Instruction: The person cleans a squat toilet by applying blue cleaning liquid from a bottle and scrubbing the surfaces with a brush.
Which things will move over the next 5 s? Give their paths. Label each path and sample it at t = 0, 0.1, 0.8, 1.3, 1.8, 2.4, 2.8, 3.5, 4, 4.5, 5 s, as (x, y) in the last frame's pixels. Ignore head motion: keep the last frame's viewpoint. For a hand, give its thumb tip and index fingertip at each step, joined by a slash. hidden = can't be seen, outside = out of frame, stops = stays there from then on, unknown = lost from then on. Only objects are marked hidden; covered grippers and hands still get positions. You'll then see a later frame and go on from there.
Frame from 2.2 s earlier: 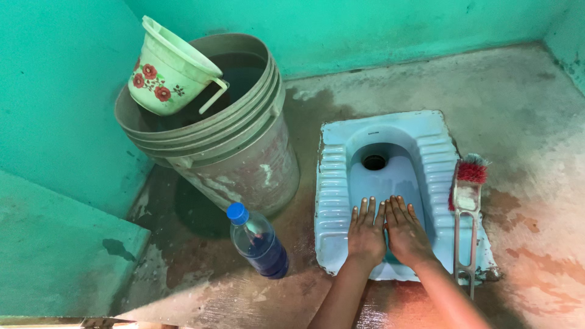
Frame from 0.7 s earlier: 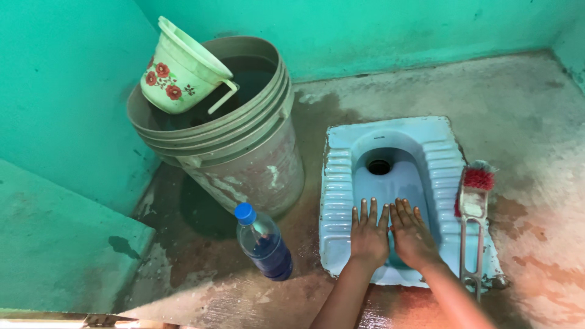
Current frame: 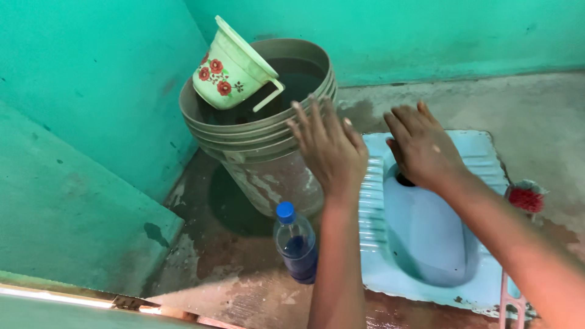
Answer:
pale green floral plastic mug: (232, 68) (232, 68) (232, 68) (231, 71) (264, 73) (307, 24) (474, 206) (456, 227) (502, 262) (490, 294) (456, 165)
left hand: (345, 122)/(325, 99) (320, 114)/(291, 94) (303, 121)/(294, 100) (303, 125)/(293, 99) (303, 126)/(291, 100) (315, 136)/(294, 103) (336, 155)/(316, 117) (380, 172)/(380, 167) (482, 254)/(475, 233) (493, 271)/(489, 263) (448, 182)/(440, 179)
right hand: (391, 140)/(389, 114) (375, 121)/(372, 96) (263, 84)/(257, 77) (264, 94)/(253, 85) (283, 68)/(279, 47) outside (486, 183)/(481, 166) (482, 225)/(459, 214) (507, 243)/(496, 228) (505, 226)/(499, 227) (501, 158)/(485, 123)

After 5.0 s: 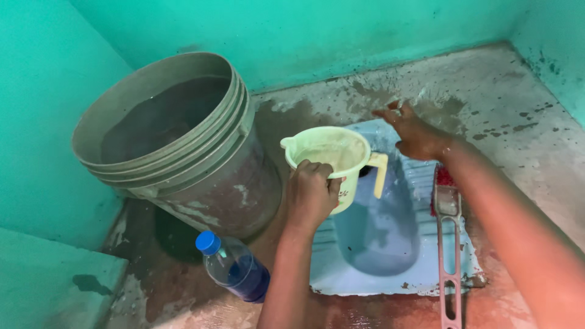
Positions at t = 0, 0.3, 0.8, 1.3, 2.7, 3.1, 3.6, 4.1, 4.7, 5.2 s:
pale green floral plastic mug: (329, 166) (363, 187) hidden hidden (496, 198) stops
clear plastic bottle of blue cleaner: (237, 270) (237, 270) (237, 270) (237, 270) (359, 219) (350, 219) (343, 226) (350, 230) (348, 236) (340, 232)
blue bottle cap: (207, 242) (207, 242) (207, 242) (207, 242) (374, 193) (401, 200) (397, 206) hidden hidden (391, 217)
left hand: (340, 179)/(333, 178) (367, 196)/(363, 185) (326, 208)/(316, 194) (320, 222)/(314, 207) (370, 249)/(320, 206) (335, 246)/(325, 207) (323, 247)/(323, 211) (327, 250)/(332, 214) (322, 254)/(335, 219) (312, 252)/(323, 220)
right hand: (396, 143)/(377, 113) (384, 205)/(384, 189) unknown

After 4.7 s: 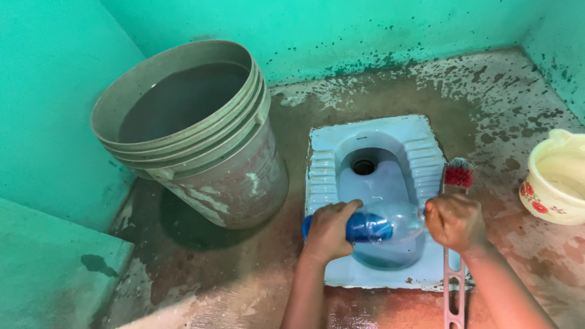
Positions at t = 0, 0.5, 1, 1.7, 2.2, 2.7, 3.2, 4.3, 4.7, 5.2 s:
clear plastic bottle of blue cleaner: (367, 225) (358, 221) (356, 221) (356, 222) (356, 222) (357, 223) (337, 213) (308, 229) (310, 223) (309, 219)
blue bottle cap: hidden (416, 205) (415, 201) (415, 198) (418, 198) (422, 198) (419, 204) (324, 228) (324, 216) hidden
left hand: (347, 237)/(361, 205) (336, 236)/(348, 206) (337, 236)/(347, 206) (339, 238)/(345, 207) (339, 237)/(347, 207) (340, 238)/(347, 208) (326, 234)/(320, 200) (317, 237)/(295, 210) (319, 225)/(302, 201) (319, 223)/(301, 202)
right hand: (428, 200)/(433, 208) (410, 212)/(413, 202) (410, 209)/(407, 193) (412, 201)/(407, 198) (412, 203)/(406, 197) (411, 198)/(404, 194) (416, 194)/(406, 193) (314, 220)/(309, 224) (318, 209)/(314, 216) (319, 206)/(313, 213)

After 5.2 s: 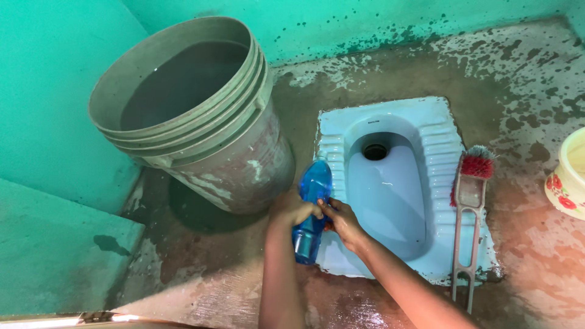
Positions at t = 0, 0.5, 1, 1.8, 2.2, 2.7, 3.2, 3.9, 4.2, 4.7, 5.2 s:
clear plastic bottle of blue cleaner: (312, 210) (310, 210) (312, 196) (329, 204) (363, 203) (405, 193) (417, 174) (416, 169) (416, 177) (414, 172) (408, 152)
blue bottle cap: hidden hidden hidden (351, 217) (380, 222) hidden hidden hidden hidden hidden hidden
left hand: (318, 218)/(302, 194) (317, 218)/(300, 197) (319, 206)/(299, 184) (333, 224)/(315, 184) (360, 227)/(348, 179) (394, 216)/(392, 172) (415, 191)/(404, 154) (421, 185)/(407, 150) (415, 195)/(404, 155) (416, 192)/(402, 145) (407, 176)/(397, 139)
right hand: (319, 200)/(314, 206) (318, 201)/(313, 207) (319, 190)/(314, 194) (334, 208)/(342, 191) (367, 210)/(368, 198) (408, 202)/(403, 195) (427, 176)/(418, 174) (429, 171)/(422, 168) (426, 181)/(419, 176) (430, 172)/(423, 167) (429, 151)/(420, 148)

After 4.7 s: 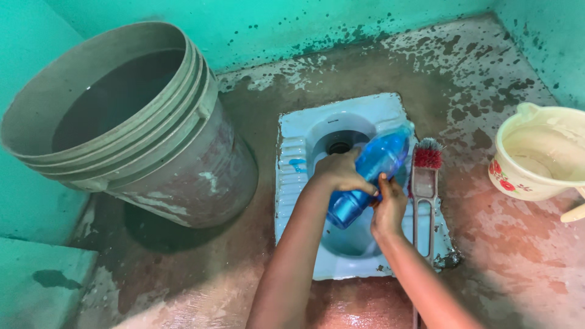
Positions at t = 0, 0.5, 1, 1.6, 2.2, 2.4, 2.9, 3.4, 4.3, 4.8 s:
clear plastic bottle of blue cleaner: (369, 175) (363, 156) (357, 145) (310, 126) (307, 122) (331, 113) (354, 116) (301, 107) (339, 207) (345, 216)
blue bottle cap: hidden hidden hidden hidden (332, 126) (356, 118) (380, 122) (391, 136) (419, 174) (373, 196)
left hand: (371, 197)/(356, 150) (362, 181)/(351, 143) (358, 163)/(343, 135) (311, 132)/(307, 124) (309, 123)/(308, 122) (334, 114)/(331, 113) (357, 118)/(350, 114) (308, 143)/(285, 114) (337, 243)/(317, 204) (339, 246)/(323, 206)
right hand: (385, 175)/(378, 170) (382, 153)/(374, 150) (376, 139)/(368, 137) (327, 114)/(319, 119) (324, 108)/(317, 114) (349, 100)/(343, 104) (375, 103)/(365, 106) (321, 110)/(312, 100) (418, 176)/(419, 153) (383, 210)/(363, 182)

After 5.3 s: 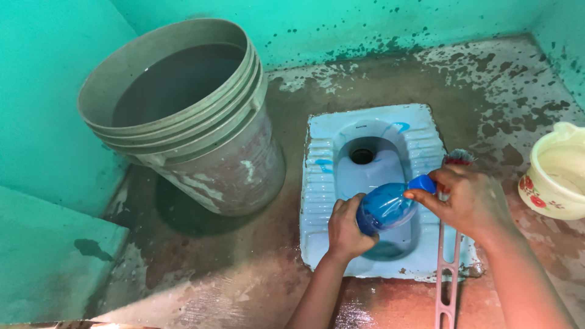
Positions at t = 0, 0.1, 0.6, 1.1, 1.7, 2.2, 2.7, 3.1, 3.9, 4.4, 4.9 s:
clear plastic bottle of blue cleaner: (385, 207) (385, 207) (382, 208) (379, 205) (379, 206) (382, 195) (529, 175) (515, 183) stops
blue bottle cap: (421, 186) (423, 186) (419, 191) (416, 189) (415, 190) (409, 174) outside (553, 139) stops
pink toilet brush with red bristles: (450, 239) (450, 239) (450, 239) (450, 239) (450, 239) (450, 239) (450, 239) (442, 235) (403, 220) (380, 217) (413, 199)
left hand: (373, 232)/(365, 195) (373, 233)/(365, 195) (366, 231)/(362, 195) (365, 230)/(359, 194) (368, 231)/(360, 194) (378, 222)/(363, 188) (457, 241)/(425, 209) (458, 271)/(431, 248) (418, 240)/(403, 227) (395, 239)/(374, 211) (416, 248)/(405, 222)
right hand: (414, 195)/(428, 176) (421, 200)/(422, 165) (429, 192)/(422, 181) (420, 199)/(408, 175) (408, 201)/(400, 171) (393, 199)/(402, 164) (557, 143)/(560, 141) (530, 148)/(540, 148) (498, 170)/(502, 168) (382, 214)/(380, 208) (402, 191)/(405, 183)

